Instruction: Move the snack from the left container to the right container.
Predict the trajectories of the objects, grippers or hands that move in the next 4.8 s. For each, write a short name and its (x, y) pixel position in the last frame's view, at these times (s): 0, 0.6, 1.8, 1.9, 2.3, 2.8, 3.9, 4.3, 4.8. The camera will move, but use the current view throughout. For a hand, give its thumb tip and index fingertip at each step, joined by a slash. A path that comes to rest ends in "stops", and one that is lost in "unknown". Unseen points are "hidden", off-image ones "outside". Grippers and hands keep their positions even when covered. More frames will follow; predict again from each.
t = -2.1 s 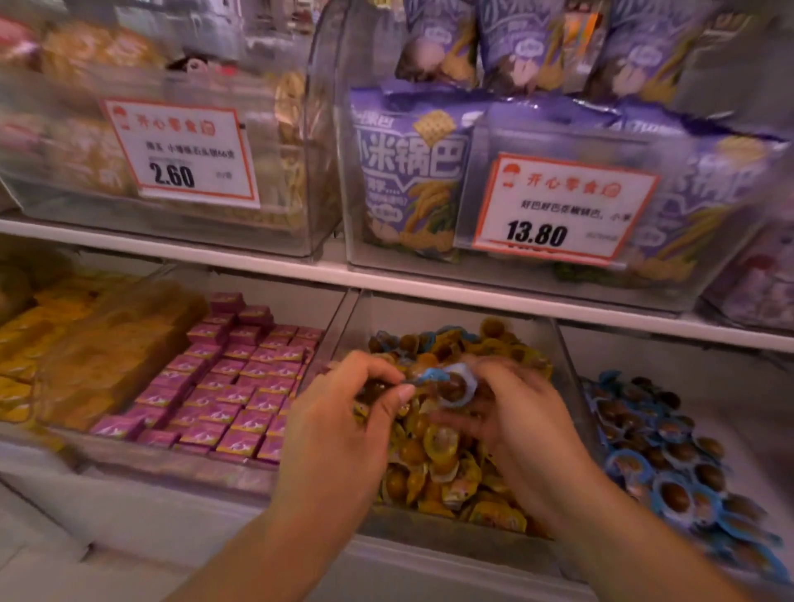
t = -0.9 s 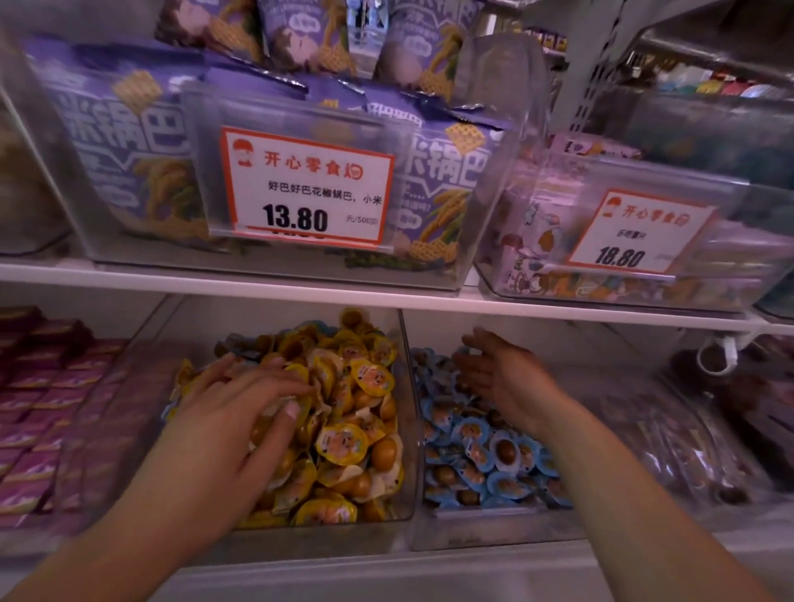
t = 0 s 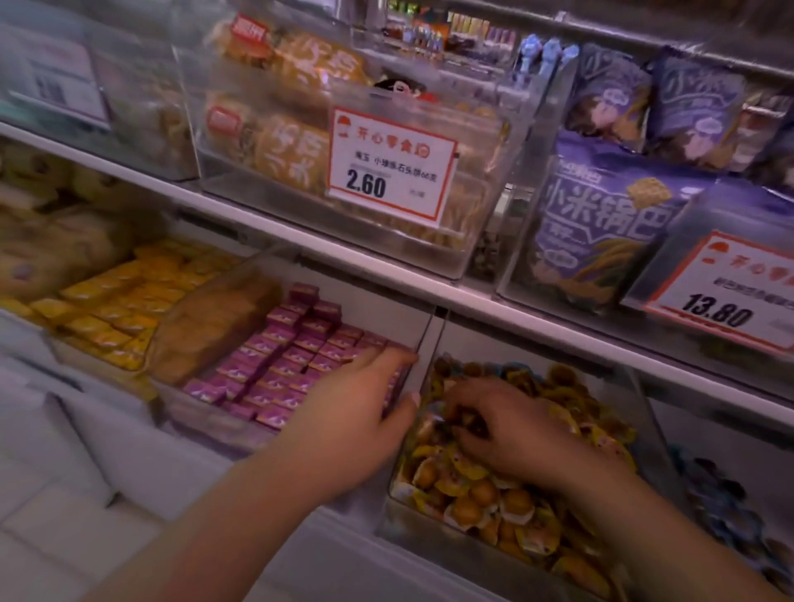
bunch of blue egg snack packets: hidden hidden (521, 401) (482, 416) (457, 424) (509, 411) hidden hidden hidden
left hand: (418, 391)/(422, 351) (422, 399)/(428, 368) (485, 379)/(497, 388) (485, 382)/(505, 393) (465, 382)/(474, 382) (535, 414)/(539, 385) (509, 374)/(524, 376) (439, 396)/(444, 359) (424, 388)/(428, 338)
right hand: (453, 433)/(444, 414) (466, 423)/(457, 400) (509, 396)/(508, 376) (467, 423)/(458, 394) (493, 501)/(485, 456) (585, 427)/(568, 409) (762, 448)/(736, 436) (462, 374)/(458, 351) (424, 382)/(433, 359)

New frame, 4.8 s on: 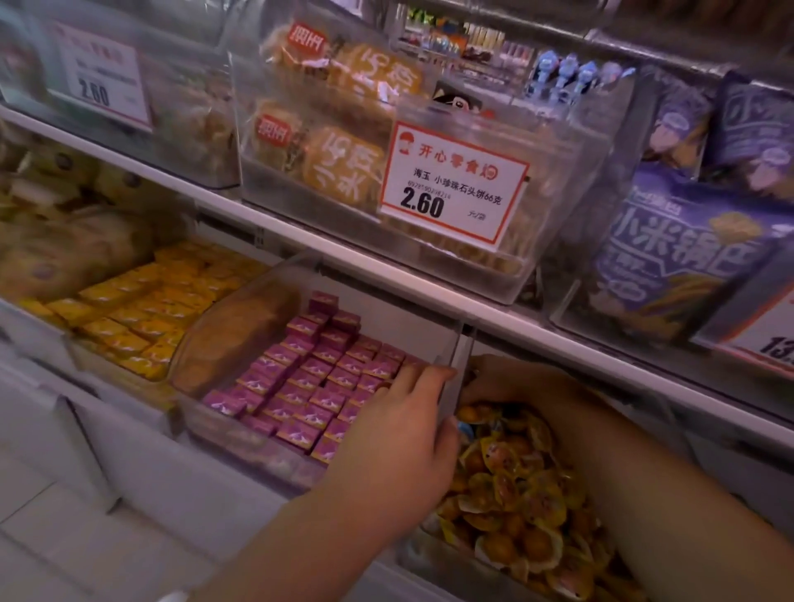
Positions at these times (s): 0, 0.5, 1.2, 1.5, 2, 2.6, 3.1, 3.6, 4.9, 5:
bunch of blue egg snack packets: hidden (537, 377) (624, 475) (672, 513) hidden hidden hidden hidden hidden hidden
bunch of blue egg snack packets: hidden hidden hidden hidden hidden hidden (467, 417) (582, 454) (574, 442) (598, 447)
blue egg snack packet: hidden hidden hidden hidden hidden hidden hidden hidden (519, 418) (553, 428)
left hand: (460, 413)/(464, 360) (492, 412)/(515, 390) (599, 484)/(610, 454) (643, 506)/(668, 454) (632, 510)/(623, 482) (451, 404)/(461, 381) (458, 406)/(473, 388) (580, 494)/(577, 436) (531, 418)/(541, 397) (561, 432)/(565, 406)
right hand: (446, 401)/(453, 376) (512, 392)/(505, 384) (623, 437)/(590, 438) (671, 447)/(610, 450) (755, 499)/(736, 474) (526, 433)/(508, 409) (456, 433)/(451, 417) (563, 471)/(555, 452) (560, 416)/(547, 408) (593, 416)/(567, 411)

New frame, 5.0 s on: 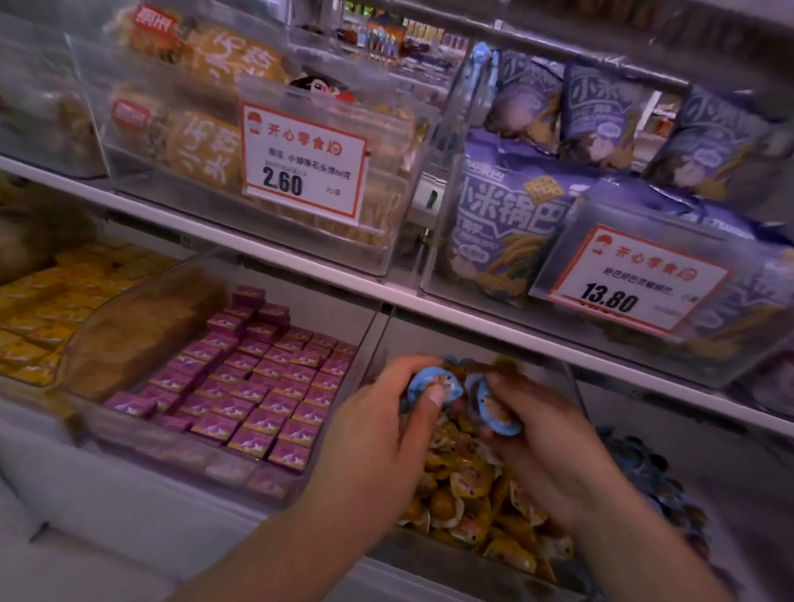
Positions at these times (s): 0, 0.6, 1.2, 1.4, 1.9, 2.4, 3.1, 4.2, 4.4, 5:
bunch of blue egg snack packets: (493, 405) (692, 454) hidden hidden hidden hidden hidden hidden hidden hidden
bunch of blue egg snack packets: hidden hidden hidden hidden hidden hidden (488, 486) (465, 466) (453, 479) (435, 394)
left hand: (438, 390)/(445, 367) (510, 430)/(507, 404) (485, 489)/(478, 453) (469, 491)/(458, 455) (458, 489)/(445, 442) (455, 467)/(449, 432) (473, 452)/(468, 400) (426, 404)/(446, 397) (451, 420)/(442, 402) (442, 388)/(434, 374)
right hand: (487, 377)/(468, 375) (670, 434)/(663, 442) (592, 414)/(571, 403) (426, 402)/(407, 390) (418, 432)/(379, 385) (419, 395)/(427, 391) (514, 406)/(489, 381) (481, 463)/(476, 447) (442, 528)/(439, 468) (452, 491)/(452, 460)

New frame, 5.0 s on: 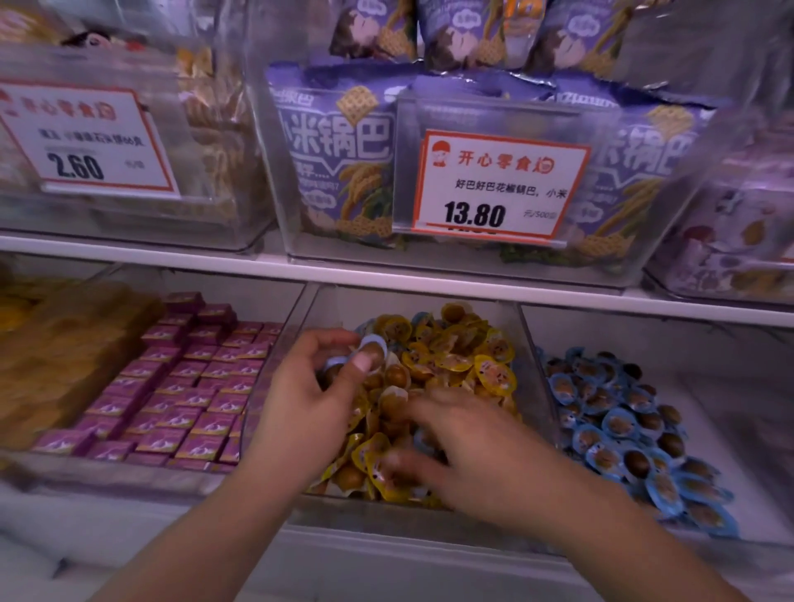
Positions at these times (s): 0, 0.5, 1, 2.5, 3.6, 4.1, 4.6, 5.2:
bunch of blue egg snack packets: (360, 360) (434, 397) (563, 367) hidden hidden hidden hidden hidden
bunch of blue egg snack packets: hidden hidden hidden hidden hidden (398, 371) (366, 373) (384, 345)
left hand: (367, 352)/(357, 339) (419, 380)/(438, 343) (516, 428)/(516, 333) (388, 421)/(371, 354) (391, 428)/(393, 359) (359, 422)/(400, 373) (383, 373)/(377, 352) (356, 361)/(365, 330)
right hand: (385, 453)/(391, 421) (455, 344)/(405, 354) (572, 351)/(547, 335) (346, 353)/(364, 341) (407, 439)/(368, 391) (458, 435)/(417, 389) (377, 384)/(365, 357) (402, 338)/(396, 329)

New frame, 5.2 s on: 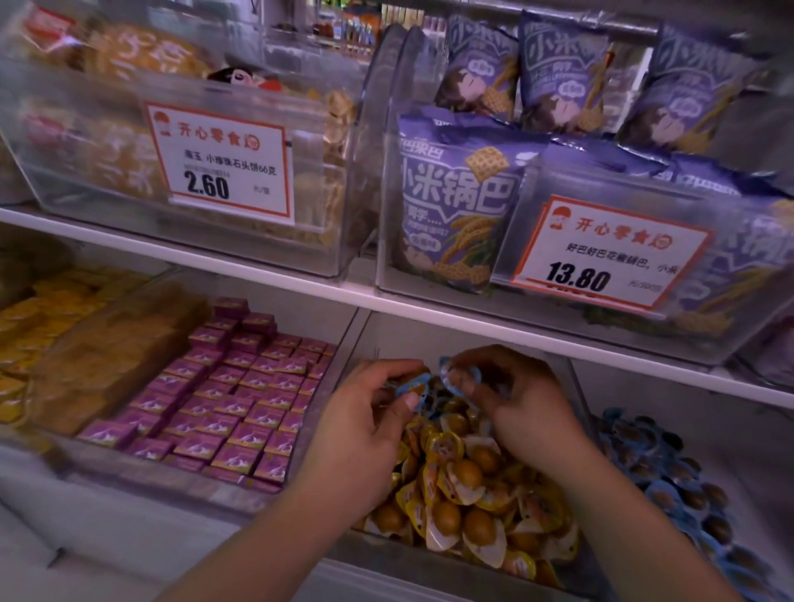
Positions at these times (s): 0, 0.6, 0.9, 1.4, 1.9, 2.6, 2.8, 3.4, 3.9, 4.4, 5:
bunch of blue egg snack packets: (437, 382) (504, 424) (605, 446) hidden hidden hidden hidden hidden hidden hidden hidden
bunch of blue egg snack packets: hidden hidden hidden hidden hidden hidden hidden hidden (530, 407) (567, 427) (568, 418)
left hand: (409, 395)/(423, 365) (502, 412)/(511, 382) (539, 418)/(550, 385) (531, 472)/(510, 439) (450, 462)/(431, 434) (460, 439)/(467, 431) (525, 563)/(510, 485) (424, 435)/(425, 404) (454, 438)/(428, 413) (510, 442)/(514, 398) (484, 423)/(480, 427)
right hand: (453, 377)/(449, 367) (511, 378)/(469, 389) (603, 407)/(563, 400) (707, 422)/(670, 447) (486, 375)/(461, 358) (438, 435)/(430, 413) (482, 394)/(478, 379) (451, 445)/(426, 412) (531, 420)/(510, 394) (569, 447)/(552, 415) (564, 435)/(554, 403)

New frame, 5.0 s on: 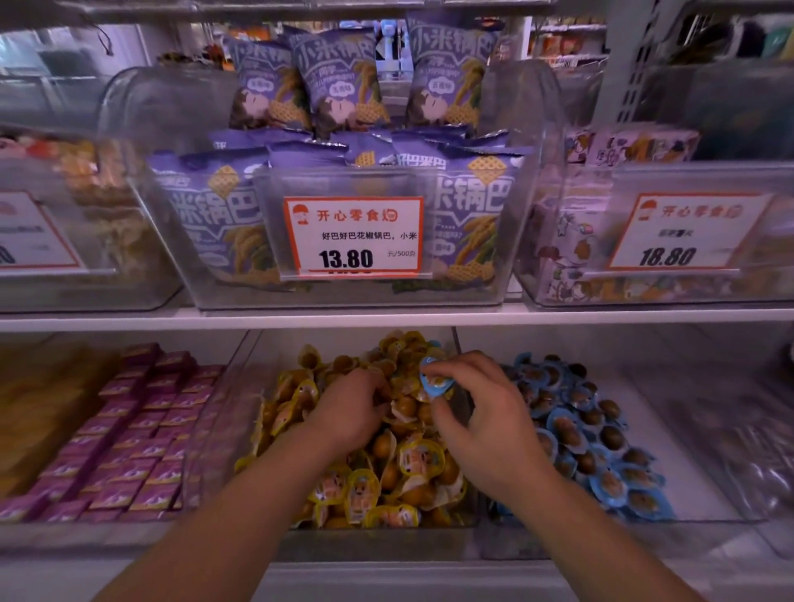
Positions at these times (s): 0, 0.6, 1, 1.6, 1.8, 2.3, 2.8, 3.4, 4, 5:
bunch of blue egg snack packets: (435, 379) (385, 407) (420, 401) hidden hidden hidden hidden hidden hidden hidden
left hand: (392, 401)/(388, 406) (389, 396)/(386, 390) (405, 393)/(412, 379) (426, 504)/(410, 427) (460, 506)/(430, 416) (345, 389)/(325, 369) (358, 422)/(373, 388) (360, 422)/(345, 412) (347, 420)/(349, 399) (332, 420)/(336, 396)
right hand: (434, 394)/(421, 368) (393, 364)/(362, 386) (400, 369)/(397, 360) (425, 389)/(431, 357) (470, 373)/(452, 352) (467, 372)/(453, 350) (466, 371)/(451, 350) (395, 429)/(399, 403) (379, 416)/(391, 414) (346, 429)/(338, 398)

